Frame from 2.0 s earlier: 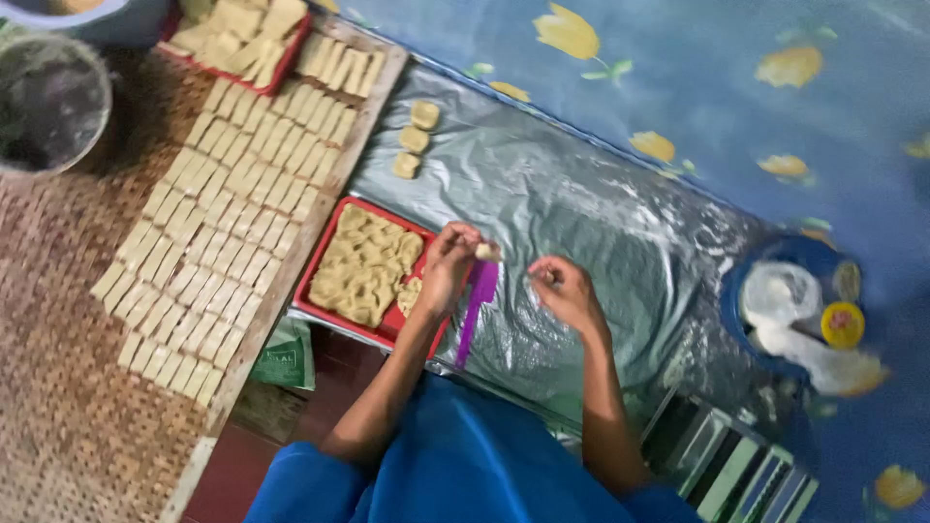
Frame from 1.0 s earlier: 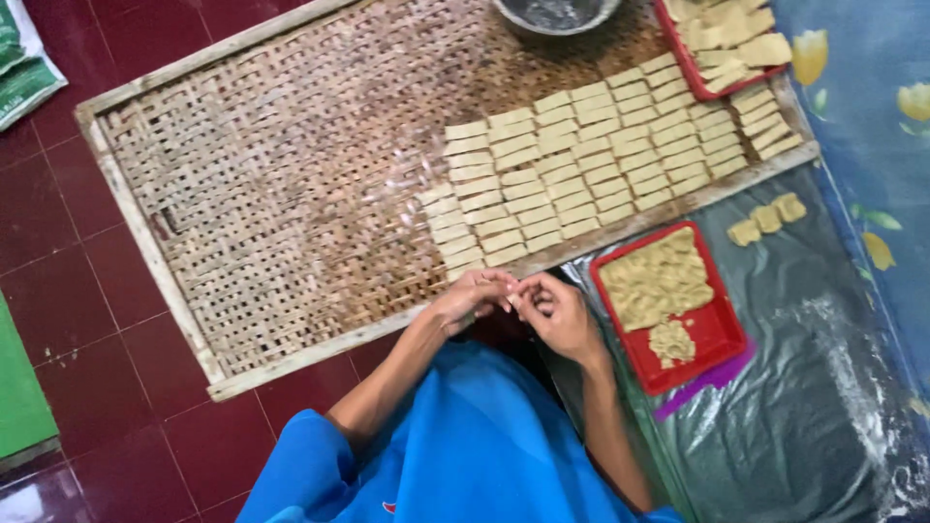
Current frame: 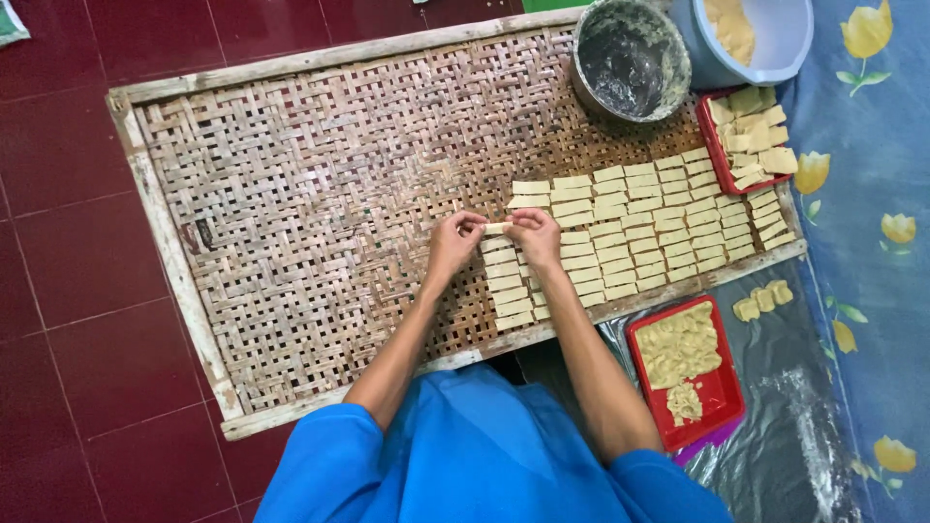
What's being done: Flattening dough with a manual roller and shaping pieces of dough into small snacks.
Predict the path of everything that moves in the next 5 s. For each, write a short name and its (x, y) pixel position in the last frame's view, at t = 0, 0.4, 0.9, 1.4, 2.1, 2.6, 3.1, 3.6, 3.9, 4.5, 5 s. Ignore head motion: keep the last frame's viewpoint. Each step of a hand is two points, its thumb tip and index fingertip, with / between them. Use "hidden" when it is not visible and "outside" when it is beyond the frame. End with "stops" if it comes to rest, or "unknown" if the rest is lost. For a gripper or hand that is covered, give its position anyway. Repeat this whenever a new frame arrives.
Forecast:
thin pale dough strip: (496, 228) (488, 234) (502, 208) stops
thin pale dough strip: hidden hidden hidden hidden (486, 284) (488, 212) (490, 214) (511, 188) stops
left hand: (481, 229)/(482, 222) (476, 235)/(475, 231) (471, 239)/(469, 236) (466, 225)/(461, 223) (473, 235)/(518, 256) (471, 211)/(470, 207) (471, 217)/(467, 215) (435, 217)/(433, 212) (483, 273)/(480, 276) (611, 369)/(611, 368) (640, 370)/(640, 369)
right hand: (507, 228)/(512, 214) (498, 229)/(503, 222) (522, 241)/(524, 234) (535, 253)/(537, 250) (500, 271)/(495, 260) (505, 214)/(503, 213) (520, 217)/(518, 211) (591, 313)/(590, 306) (575, 345)/(575, 339) (677, 425)/(684, 423) (733, 344)/(753, 342)

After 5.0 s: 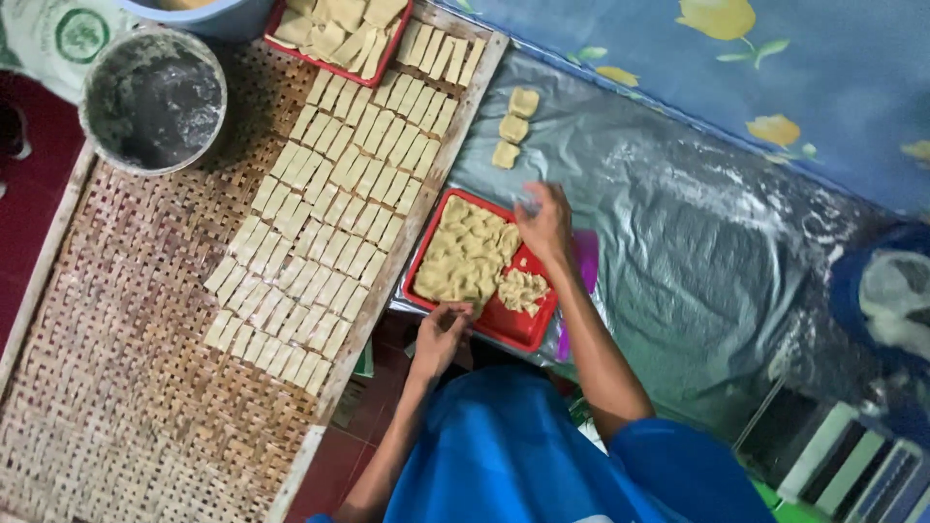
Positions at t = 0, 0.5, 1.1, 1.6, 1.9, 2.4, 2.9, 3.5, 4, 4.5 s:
pale yellow dough portion: (506, 154) (511, 154) (500, 242) (488, 334) (482, 356) (505, 349) (563, 338) (583, 334) stops
left hand: (465, 317)/(470, 311) (481, 301)/(483, 296) (483, 259)/(480, 250) (489, 331)/(492, 327) (489, 354)/(497, 350) (512, 345)/(517, 346) (561, 334)/(571, 333) (584, 334)/(586, 328) stops
right hand: (519, 206)/(528, 189) (505, 168)/(518, 140) (508, 256)/(512, 237) (475, 349)/(476, 307) (470, 360)/(473, 327) (498, 367)/(516, 325) (579, 341)/(572, 344) (589, 343)/(587, 336) (575, 346)/(572, 335) (563, 353)/(568, 344)

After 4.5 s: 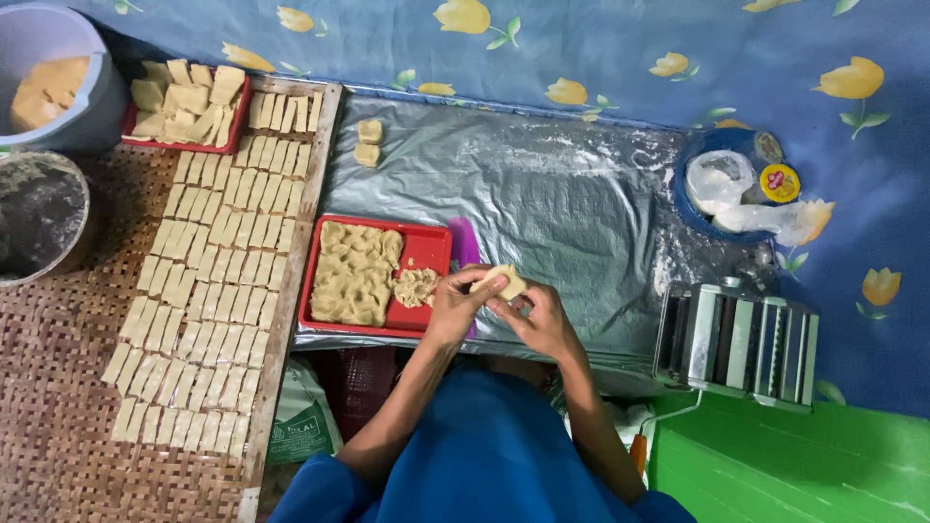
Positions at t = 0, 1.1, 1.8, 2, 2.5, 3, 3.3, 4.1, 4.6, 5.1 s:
left hand: (502, 282)/(504, 278) (507, 276)/(511, 277) (509, 265)/(514, 265) (501, 260)/(509, 267) (490, 259)/(502, 260) (496, 262)/(494, 264) (499, 267)/(505, 265) (483, 258)/(502, 266) (504, 281)/(506, 279) (501, 283)/(502, 278)
right hand: (491, 306)/(495, 298) (501, 301)/(496, 301) (494, 308)/(493, 305) (493, 306)/(492, 307) (512, 289)/(503, 307) (517, 276)/(513, 286) (518, 279)/(510, 287) (528, 270)/(518, 286) (508, 285)/(518, 297) (502, 296)/(506, 284)

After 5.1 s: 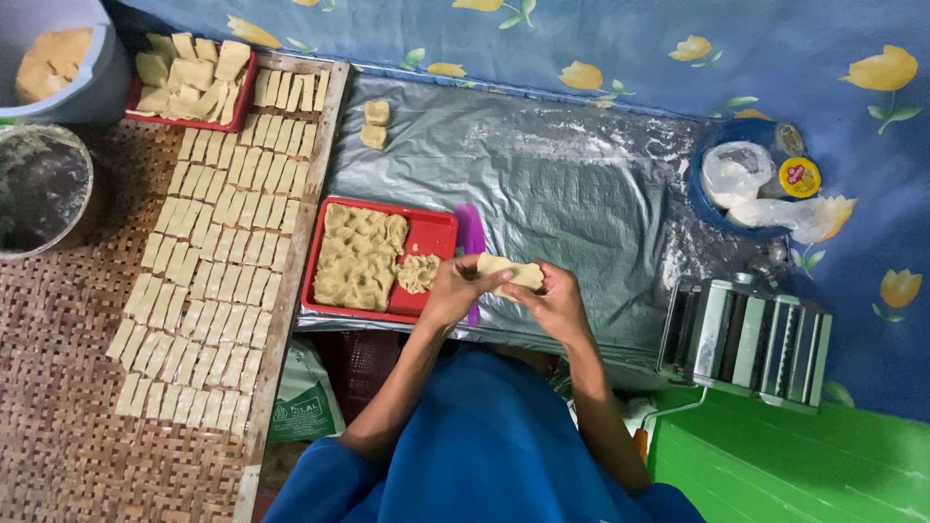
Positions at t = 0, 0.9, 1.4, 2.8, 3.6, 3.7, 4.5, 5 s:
pale yellow dough portion: (510, 275) (502, 273) (508, 275) (499, 311) (659, 308) (665, 300) (675, 295) (665, 305)
pasta roller crank with orange handle: (641, 442) (641, 442) (641, 442) (641, 442) (641, 442) (641, 442) (641, 442) (610, 460)
left hand: (505, 274)/(507, 268) (512, 283)/(514, 276) (513, 284)/(515, 276) (501, 320)/(509, 312) (563, 310)/(574, 306) (584, 308)/(591, 305) (697, 309)/(676, 297) (685, 306)/(666, 308)
right hand: (506, 287)/(511, 275) (508, 292)/(516, 273) (522, 293)/(521, 282) (513, 303)/(509, 310) (673, 306)/(671, 308) (682, 298)/(681, 300) (712, 314)/(698, 287) (575, 420)/(572, 414)

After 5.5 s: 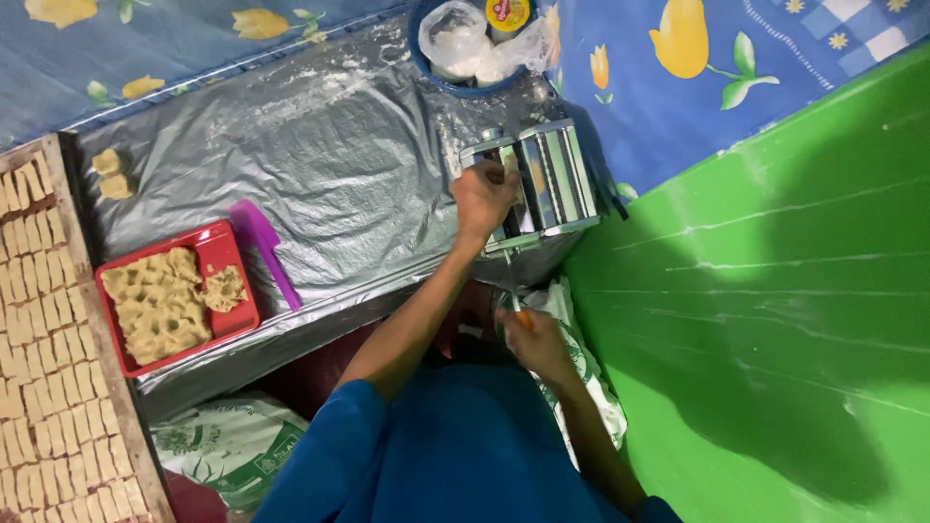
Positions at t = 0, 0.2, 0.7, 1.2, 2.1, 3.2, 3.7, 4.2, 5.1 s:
pale yellow dough portion: (511, 174) (519, 172) (502, 187) (502, 187) (502, 187) (455, 202) (454, 204) (450, 209) (439, 216)
pasta roller crank with orange handle: (523, 323) (552, 304) (543, 287) (456, 316) (557, 279) (538, 286) (542, 279) (479, 308) (522, 281)
left hand: (515, 171)/(506, 173) (519, 168)/(506, 172) (444, 183)/(447, 188) (456, 192)/(482, 192) (459, 203)/(473, 200) (451, 205)/(454, 205) (433, 206)/(444, 207) (422, 205)/(437, 209) (406, 222)/(418, 221)
right hand: (501, 312)/(506, 335) (537, 297)/(549, 319) (531, 283)/(542, 305) (444, 315)/(451, 333) (547, 283)/(555, 301) (515, 299)/(525, 318) (527, 281)/(538, 305) (463, 311)/(479, 330) (513, 281)/(521, 295)

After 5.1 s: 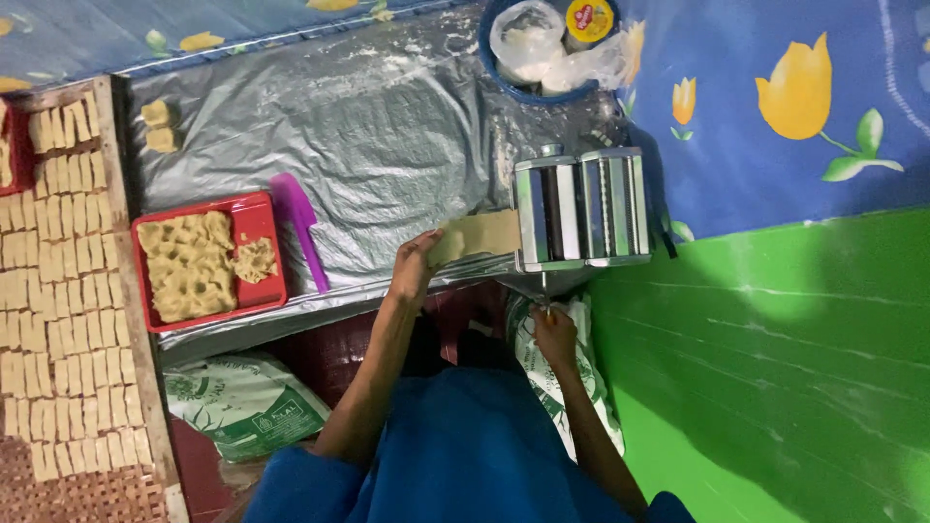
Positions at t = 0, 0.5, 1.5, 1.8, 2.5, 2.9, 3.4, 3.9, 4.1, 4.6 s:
pale yellow dough portion: (474, 237) (479, 248) (427, 257) (409, 265) (437, 260) (430, 250) (429, 251) (419, 254) (420, 251) (409, 250)
pasta roller crank with orange handle: (549, 320) (562, 345) stops
left hand: (436, 233)/(448, 233) (460, 242)/(472, 239) (381, 229)/(439, 236) (386, 233)/(432, 236) (424, 282)/(424, 255) (404, 257)/(393, 251) (417, 276)/(399, 245) (410, 261)/(417, 247) stops
right hand: (533, 307)/(540, 322) (512, 274)/(470, 282) (439, 259)/(426, 235) (401, 285)/(402, 249) (463, 238)/(453, 232) (446, 236)/(435, 227) (450, 237)/(439, 231) (435, 246)/(420, 238) (440, 249)/(437, 235) (401, 274)/(424, 224)

